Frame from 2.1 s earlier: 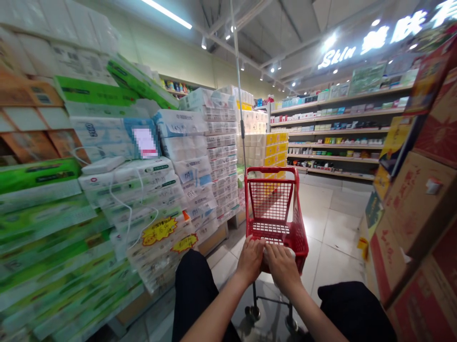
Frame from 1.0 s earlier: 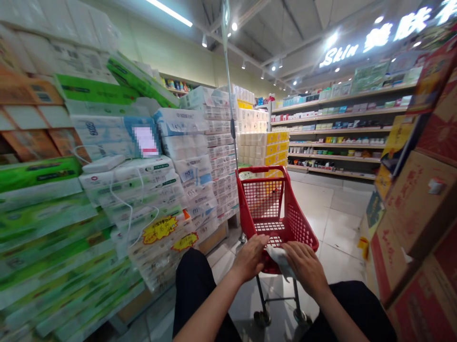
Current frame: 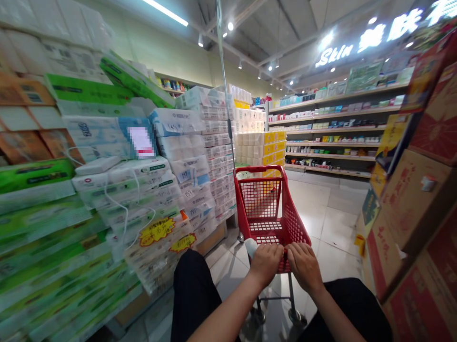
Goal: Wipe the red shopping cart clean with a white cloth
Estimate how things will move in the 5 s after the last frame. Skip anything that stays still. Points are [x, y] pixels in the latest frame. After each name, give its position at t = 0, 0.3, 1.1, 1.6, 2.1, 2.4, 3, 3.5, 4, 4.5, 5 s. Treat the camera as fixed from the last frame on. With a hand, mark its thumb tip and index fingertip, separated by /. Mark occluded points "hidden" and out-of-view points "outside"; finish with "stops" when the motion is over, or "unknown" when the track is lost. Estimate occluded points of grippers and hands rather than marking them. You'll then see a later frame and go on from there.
red shopping cart: [268, 223] [269, 227] [273, 229] [274, 229] [274, 229] [274, 229] [272, 228] [271, 227] [271, 227] [259, 228] [255, 228]
white cloth: [251, 248] [246, 243] [260, 247] [255, 229] [259, 241] [253, 225] [260, 243] [264, 245] [257, 233] [252, 235] [259, 242]
left hand: [282, 257]/[284, 250] [267, 263]/[271, 258] [268, 263]/[273, 261] [259, 238]/[265, 239] [261, 247]/[266, 248] [256, 233]/[261, 235] [283, 268]/[281, 263] [274, 250]/[274, 247] [268, 235]/[268, 236] [279, 246]/[276, 244] [270, 247]/[271, 242]
right hand: [290, 253]/[284, 249] [292, 261]/[286, 259] [303, 261]/[299, 263] [302, 260]/[298, 260] [301, 260]/[299, 263] [300, 261]/[296, 262] [290, 254]/[290, 260] [291, 255]/[291, 261] [292, 253]/[298, 262] [285, 258]/[287, 258] [284, 258]/[290, 259]

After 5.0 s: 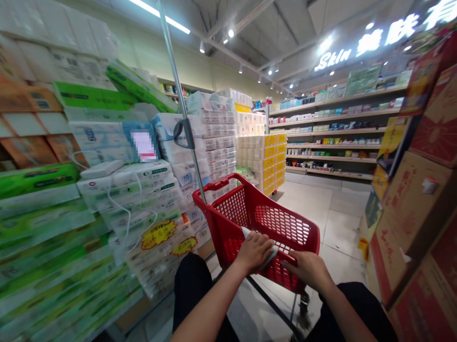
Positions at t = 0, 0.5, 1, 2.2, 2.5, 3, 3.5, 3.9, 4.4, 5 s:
red shopping cart: [256, 231] [257, 233] [257, 230] [257, 224] [257, 224] [259, 224] [262, 224] [267, 226] [267, 222] [273, 222]
white cloth: [260, 245] [220, 217] [265, 249] [258, 234] [252, 231] [248, 231] [241, 221] [242, 216] [253, 238] [253, 242]
left hand: [272, 250]/[272, 244] [242, 226]/[243, 225] [279, 259]/[280, 253] [285, 252]/[282, 240] [266, 243]/[269, 234] [269, 245]/[268, 237] [256, 231]/[259, 229] [255, 228]/[258, 225] [279, 266]/[275, 249] [252, 241]/[258, 240]
right hand: [285, 260]/[292, 262] [282, 259]/[289, 262] [282, 261]/[283, 260] [286, 251]/[281, 244] [277, 250]/[280, 249] [275, 251]/[279, 251] [269, 254]/[271, 255] [282, 265]/[290, 261] [277, 255]/[278, 253] [270, 260]/[274, 256]

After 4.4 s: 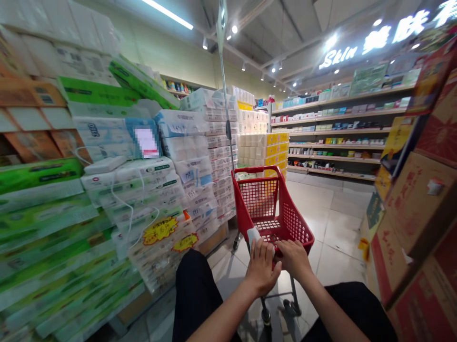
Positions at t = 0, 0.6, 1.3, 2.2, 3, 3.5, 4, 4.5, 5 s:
red shopping cart: [268, 220] [274, 221] [272, 221] [264, 217] [264, 217] [262, 219] [258, 219] [258, 222] [255, 220]
white cloth: [254, 237] [253, 240] [243, 238] [231, 231] [263, 257] [277, 252] [271, 248] [274, 253] [264, 247]
left hand: [279, 264]/[276, 248] [253, 239]/[259, 238] [257, 256]/[258, 239] [244, 248]/[245, 230] [254, 246]/[257, 232] [250, 246]/[254, 245] [250, 244]/[253, 245] [253, 248]/[259, 253] [249, 242]/[249, 249]
right hand: [277, 253]/[279, 252] [271, 258]/[274, 255] [275, 253]/[279, 252] [276, 251]/[276, 240] [264, 248]/[260, 234] [279, 249]/[276, 246] [261, 260]/[255, 246] [278, 241]/[271, 237] [267, 244]/[263, 242]

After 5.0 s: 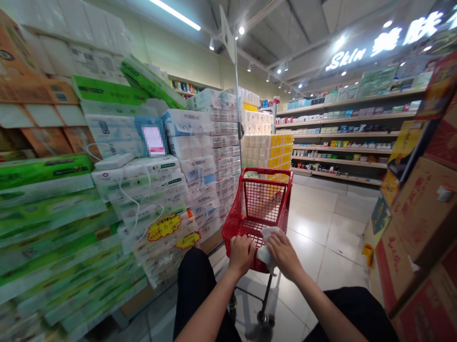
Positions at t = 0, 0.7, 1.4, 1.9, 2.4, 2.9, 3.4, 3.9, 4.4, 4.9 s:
red shopping cart: [258, 220] [256, 224] [271, 224] [277, 225] [278, 225] [280, 226] stops
white cloth: [267, 247] [272, 237] [286, 231] [274, 233] [286, 230] [294, 230] [265, 239] [290, 230] [284, 234] [263, 236]
left hand: [253, 242]/[253, 249] [247, 245]/[246, 253] [229, 229]/[232, 233] [260, 229]/[256, 233] [257, 229]/[252, 232] [260, 232]/[255, 233] [260, 232]/[257, 233] [263, 233]/[258, 233] [262, 234]/[260, 222] [263, 231]/[261, 219]
right hand: [270, 244]/[266, 243] [273, 226]/[272, 231] [286, 222]/[286, 224] [277, 224]/[278, 225] [288, 222]/[287, 223] [297, 225]/[291, 217] [269, 235]/[263, 224] [293, 226]/[290, 216] [288, 232]/[284, 217] [268, 244]/[262, 225]

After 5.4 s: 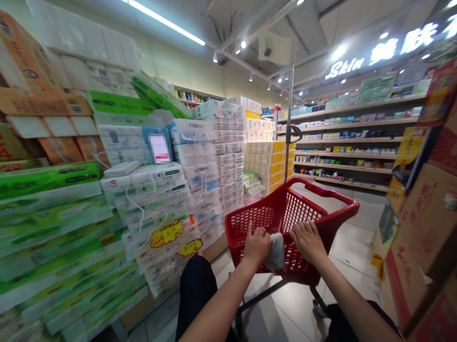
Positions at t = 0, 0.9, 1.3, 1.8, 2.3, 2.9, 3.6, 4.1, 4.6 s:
red shopping cart: [284, 231] [274, 234] [277, 231] [281, 228] [284, 227] [280, 231] [276, 227] stops
white cloth: [276, 252] [244, 254] [242, 257] [266, 268] [262, 263] [277, 275] [273, 263] [269, 270] [259, 240]
left hand: [273, 242]/[270, 238] [240, 245]/[240, 246] [237, 247]/[237, 250] [261, 250]/[262, 251] [263, 252]/[262, 249] [278, 263]/[275, 259] [273, 251]/[272, 250] [272, 259]/[274, 254] [261, 233]/[266, 232]
right hand: [294, 233]/[295, 232] [286, 233]/[283, 233] [282, 229]/[283, 232] [265, 244]/[264, 248] [283, 241]/[285, 249] [290, 253]/[290, 259] [283, 246]/[284, 249] [284, 249]/[286, 257] [285, 250]/[287, 259]

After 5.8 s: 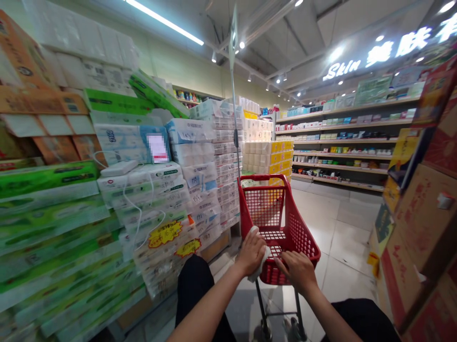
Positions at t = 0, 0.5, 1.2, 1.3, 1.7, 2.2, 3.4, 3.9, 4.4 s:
red shopping cart: [274, 230] [275, 230] [274, 230] [273, 230] [275, 231] [275, 232] [266, 233] [261, 235] [260, 234]
white cloth: [258, 256] [260, 263] [268, 273] [269, 273] [254, 252] [266, 265] [246, 231] [244, 230] [287, 259]
left hand: [264, 248]/[268, 246] [263, 249]/[267, 248] [270, 261]/[272, 257] [273, 263]/[273, 260] [258, 239]/[263, 238] [270, 247]/[271, 248] [248, 221]/[246, 221] [250, 224]/[248, 224] [291, 254]/[288, 242]
right hand: [279, 258]/[284, 263] [282, 258]/[283, 264] [278, 260]/[284, 264] [278, 260]/[283, 264] [279, 263]/[284, 266] [289, 262]/[292, 265] [304, 258]/[306, 262] [295, 250]/[297, 253] [299, 250]/[300, 256]

